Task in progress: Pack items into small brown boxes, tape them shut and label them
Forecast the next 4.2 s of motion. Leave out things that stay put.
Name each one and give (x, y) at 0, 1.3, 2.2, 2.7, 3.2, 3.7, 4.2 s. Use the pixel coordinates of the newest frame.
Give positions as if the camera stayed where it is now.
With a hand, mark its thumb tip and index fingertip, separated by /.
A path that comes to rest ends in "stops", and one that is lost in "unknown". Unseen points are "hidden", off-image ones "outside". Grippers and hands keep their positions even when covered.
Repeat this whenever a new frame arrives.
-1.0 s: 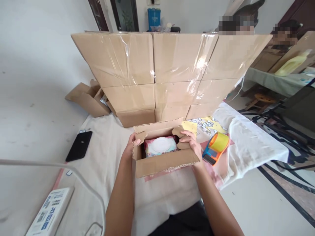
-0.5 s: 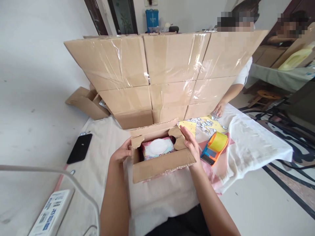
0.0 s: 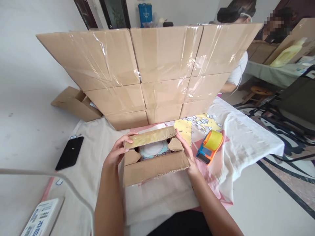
small brown cardboard box: (155, 157) (151, 148) (149, 150) (153, 157) stops
orange and blue tape dispenser with yellow roll: (210, 146) (210, 146) (205, 145) (198, 165) (192, 187) (199, 190) hidden
left hand: (129, 150)/(130, 144) (134, 146)/(134, 143) (132, 144)/(133, 137) (161, 174)/(159, 168) (186, 198)/(182, 196) (196, 222)/(191, 216) (185, 228)/(178, 232)
right hand: (182, 154)/(175, 135) (186, 152)/(194, 139) (204, 143)/(202, 145) (205, 164)/(196, 157) (211, 199)/(190, 193) (220, 203)/(200, 196) unknown

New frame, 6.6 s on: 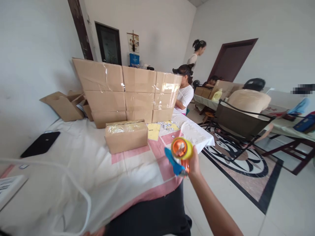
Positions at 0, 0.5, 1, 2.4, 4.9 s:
orange and blue tape dispenser with yellow roll: (179, 156) (172, 134) stops
strip of clear tape: hidden (149, 157) (126, 172) (130, 173) (118, 128)
right hand: (194, 143)/(182, 148) (179, 131)/(178, 132) (127, 168)/(127, 170) (135, 156)/(139, 154) (119, 123)/(121, 123)

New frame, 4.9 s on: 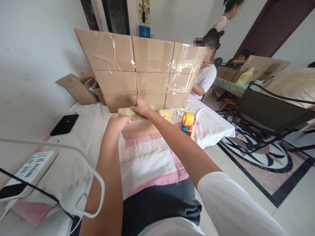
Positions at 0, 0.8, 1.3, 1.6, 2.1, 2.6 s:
left hand: (129, 121)/(126, 120) (138, 123)/(139, 117) stops
right hand: (131, 108)/(133, 108) (126, 112)/(132, 112) (129, 116)/(134, 113) (129, 115)/(134, 113) (167, 100)/(168, 99) unknown

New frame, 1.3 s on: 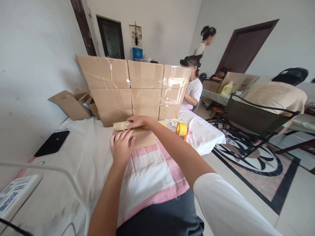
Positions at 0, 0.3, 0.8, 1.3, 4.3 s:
right hand: (124, 129)/(129, 127) (124, 128)/(129, 127) (160, 112)/(161, 111) unknown

